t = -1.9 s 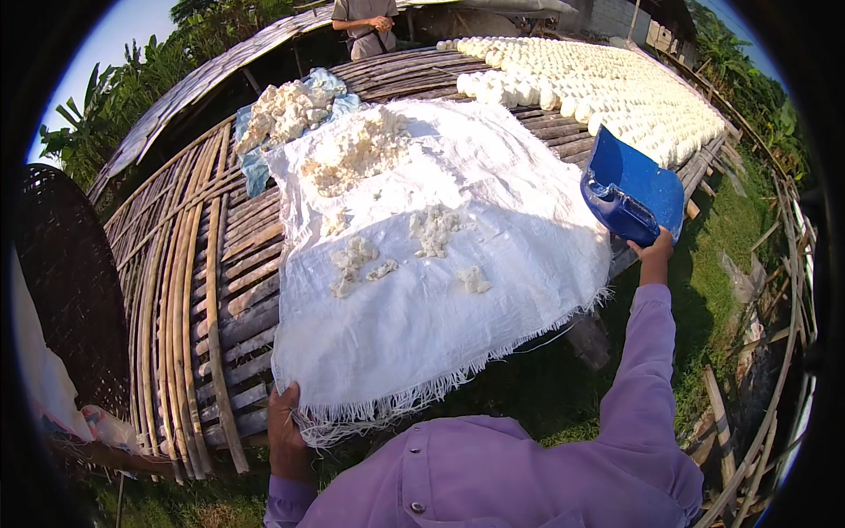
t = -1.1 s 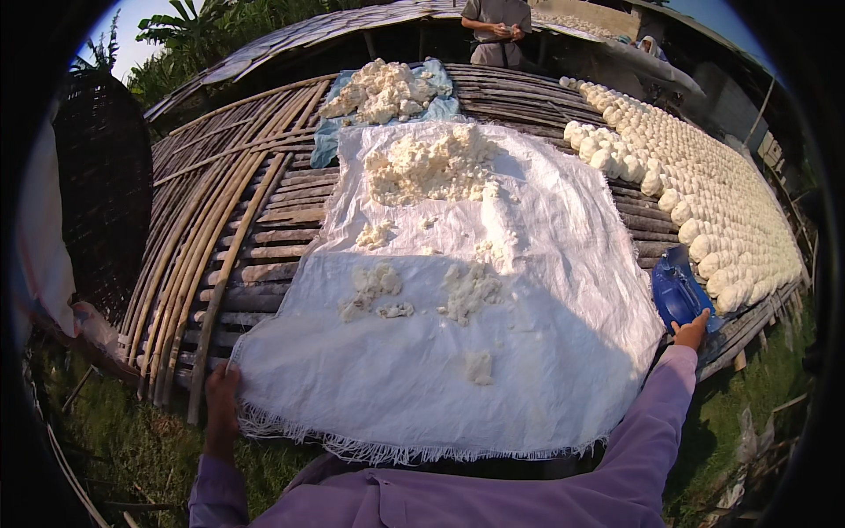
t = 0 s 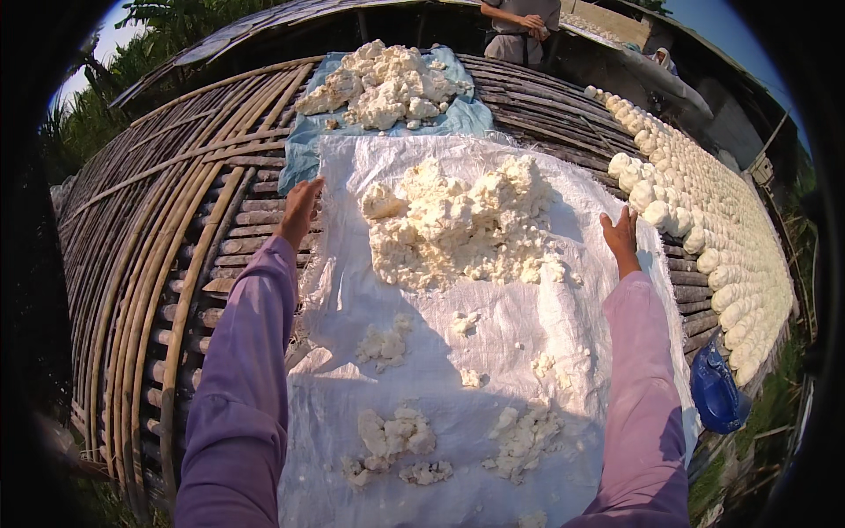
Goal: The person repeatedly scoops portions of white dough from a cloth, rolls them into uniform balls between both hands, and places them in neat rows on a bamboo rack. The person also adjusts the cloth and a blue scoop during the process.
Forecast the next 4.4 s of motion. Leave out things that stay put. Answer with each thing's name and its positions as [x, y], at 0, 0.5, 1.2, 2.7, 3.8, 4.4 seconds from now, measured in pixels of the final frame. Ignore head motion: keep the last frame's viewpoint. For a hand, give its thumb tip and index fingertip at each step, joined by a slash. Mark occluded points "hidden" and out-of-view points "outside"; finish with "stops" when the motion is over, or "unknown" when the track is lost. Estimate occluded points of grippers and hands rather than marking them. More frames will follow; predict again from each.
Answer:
white woven sack cloth: [475, 337] [464, 340] [474, 349] [484, 444] [504, 442] [514, 410]
pile of crumbly white dough: [459, 224] [462, 226] [478, 266] [495, 487] [507, 435] [499, 400]
left hand: [321, 176]/[320, 187] [358, 144]/[359, 148] [383, 99]/[407, 104] outside outside/[355, 502] [421, 516]/[438, 494]
right hand: [601, 215]/[628, 205] [576, 184]/[593, 192] [644, 217]/[642, 201] [565, 259]/[569, 229] [569, 234]/[571, 214] [588, 153]/[585, 152]

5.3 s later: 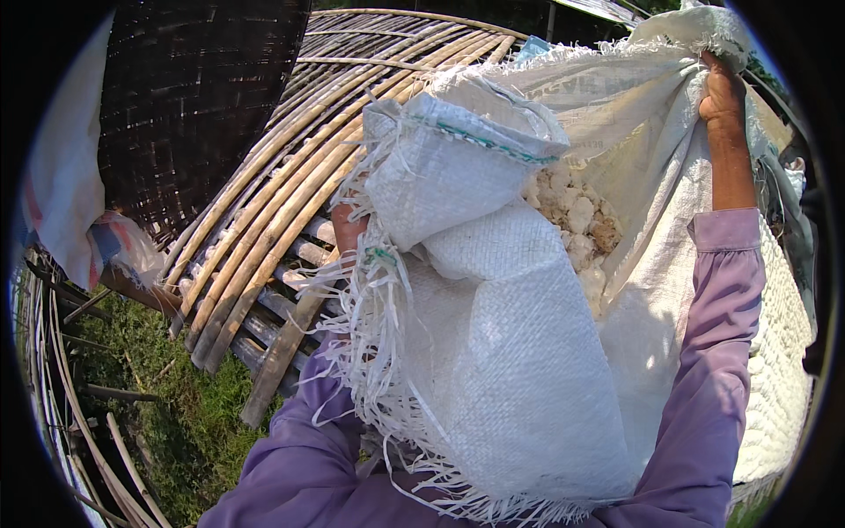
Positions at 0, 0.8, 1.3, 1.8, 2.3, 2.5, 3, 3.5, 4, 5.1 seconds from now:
white woven sack cloth: [528, 290] [447, 309] [436, 299] [455, 311] [468, 307] [471, 305] [465, 302] [469, 316] [469, 317] [445, 286]
pile of crumbly white dough: [574, 218] [420, 230] [417, 236] [423, 240] stops
left hand: [427, 190]/[431, 159] [206, 332]/[198, 321] [204, 339]/[191, 330] [334, 237]/[326, 220] [446, 208]/[466, 195] [447, 87]/[444, 79] [434, 116]/[437, 88] [402, 128]/[391, 102] [403, 45]/[389, 49] [373, 338]/[398, 286]
right hand: [701, 48]/[703, 42] [508, 89]/[540, 70] [592, 195]/[603, 195] [615, 204]/[622, 194] [556, 185]/[553, 190] [550, 174]/[547, 177] [526, 101]/[531, 90] [562, 93]/[545, 101] [410, 228]/[424, 205] [484, 108]/[485, 115]

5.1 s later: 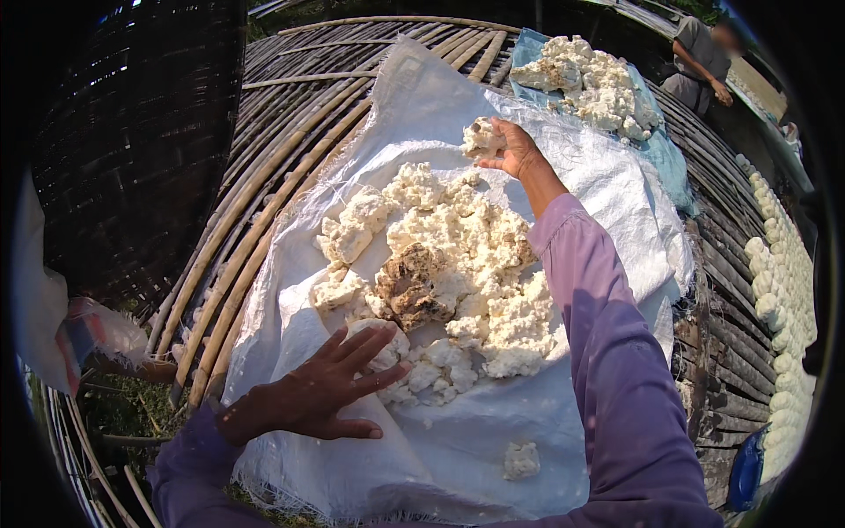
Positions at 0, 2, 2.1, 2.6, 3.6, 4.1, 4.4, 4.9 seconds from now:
white dough ball: hidden hidden hidden [514, 404] [557, 321] [568, 347] [557, 366] [574, 411]
left hand: [381, 433]/[406, 367] outside outside outside/[478, 527] outside/[497, 504] [539, 309]/[584, 314] [527, 317]/[580, 323] [556, 376]/[595, 353]
right hand: [488, 117]/[489, 124] [543, 385]/[542, 361] [569, 325]/[572, 304] [498, 420]/[520, 390] [536, 334]/[551, 311] [598, 338]/[597, 317] [561, 348]/[566, 328] [600, 404]/[602, 382]

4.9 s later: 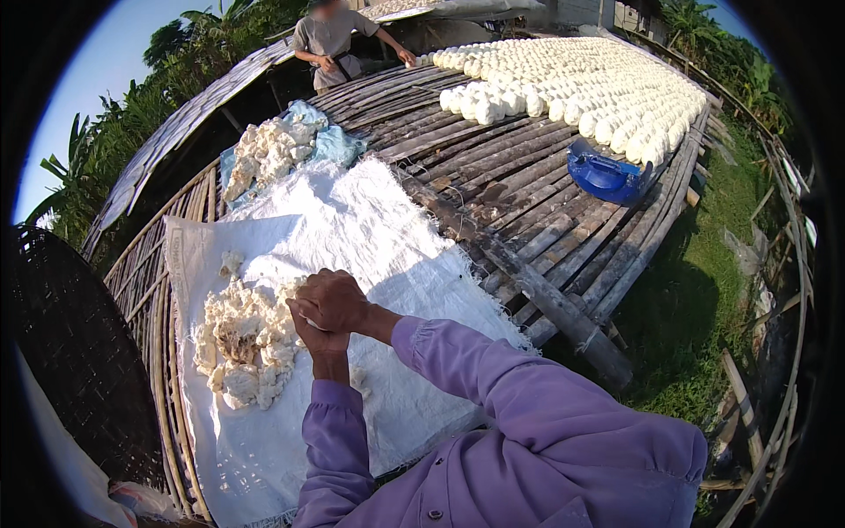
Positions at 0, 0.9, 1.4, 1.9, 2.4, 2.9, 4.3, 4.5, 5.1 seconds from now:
white dough ball: [317, 310] [420, 303] [417, 315] [510, 298] [647, 256] [654, 232] [576, 109] [555, 98] [519, 119]
left hand: [282, 306]/[310, 281] [355, 291]/[382, 265] [373, 302]/[405, 281] [430, 271]/[458, 249] [597, 238]/[603, 226] [617, 223]/[619, 213] [567, 156]/[542, 160] [585, 226]/[558, 223] [599, 242]/[568, 232]
right hand: [294, 293]/[300, 286] [411, 264]/[400, 247] [424, 267]/[407, 258] [509, 266]/[492, 264] [674, 233]/[655, 217] [673, 208]/[651, 201] [576, 102]/[553, 105] [554, 90]/[543, 96] [517, 121]/[521, 111]

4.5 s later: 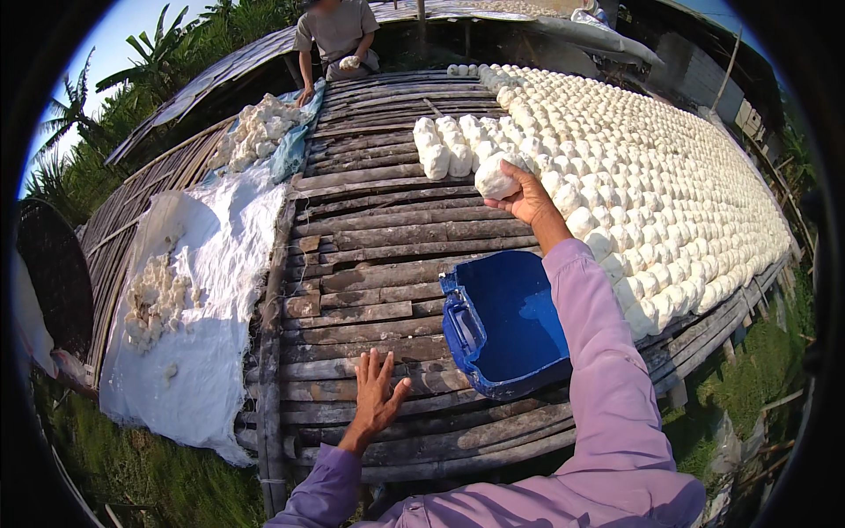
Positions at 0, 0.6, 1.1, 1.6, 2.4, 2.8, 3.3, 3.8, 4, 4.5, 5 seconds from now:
white dough ball: [499, 176] [501, 179] [476, 184] stops
white dough ball: hidden hidden hidden hidden hidden hidden hidden [167, 311] [173, 330] [167, 325] [188, 333]
left hand: [410, 381]/[390, 354] [426, 405]/[401, 370] [435, 401]/[409, 360] [300, 499]/[308, 447] [165, 461]/[174, 449] [141, 411]/[142, 396] [157, 388]/[150, 373] stops
right hand: [502, 162]/[498, 165] [495, 182]/[515, 171] [431, 142]/[433, 141] [189, 305]/[201, 293] [182, 366]/[197, 352] [129, 326]/[144, 301] [157, 310]/[155, 286] [164, 321]/[167, 306] [174, 346]/[169, 322] [164, 330]/[165, 320] [185, 338]/[186, 326]

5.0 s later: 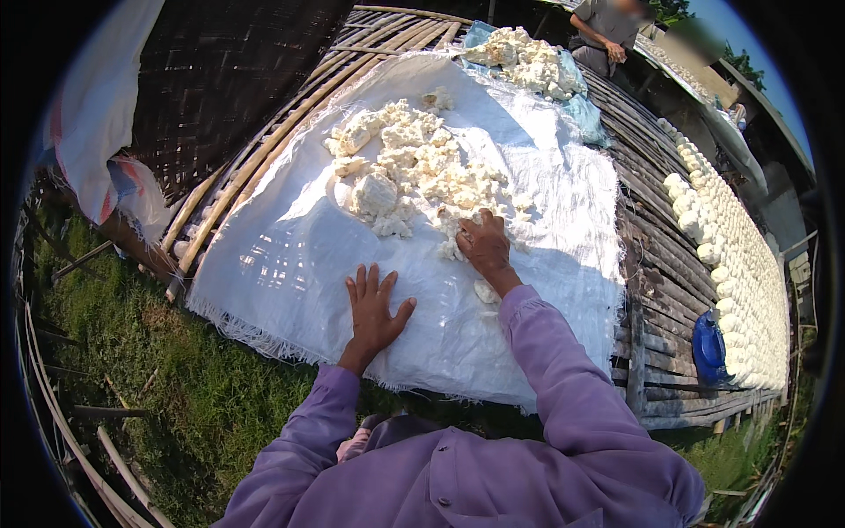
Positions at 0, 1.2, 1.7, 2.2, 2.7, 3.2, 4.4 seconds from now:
white dough ball: [469, 238] [480, 288] [452, 250] [467, 223] [504, 239] [553, 269] [606, 245]
left hand: [409, 299]/[393, 273] [369, 211]/[398, 213] [391, 236]/[417, 240] [426, 195]/[461, 193] [471, 215]/[498, 220] [535, 248]/[548, 244] [578, 214]/[602, 230]
right hand: [460, 242]/[463, 226] [457, 296]/[469, 284] [440, 234]/[449, 224] [501, 169]/[506, 153] [555, 197]/[542, 181] [603, 227]/[584, 221] [624, 222]/[604, 225]

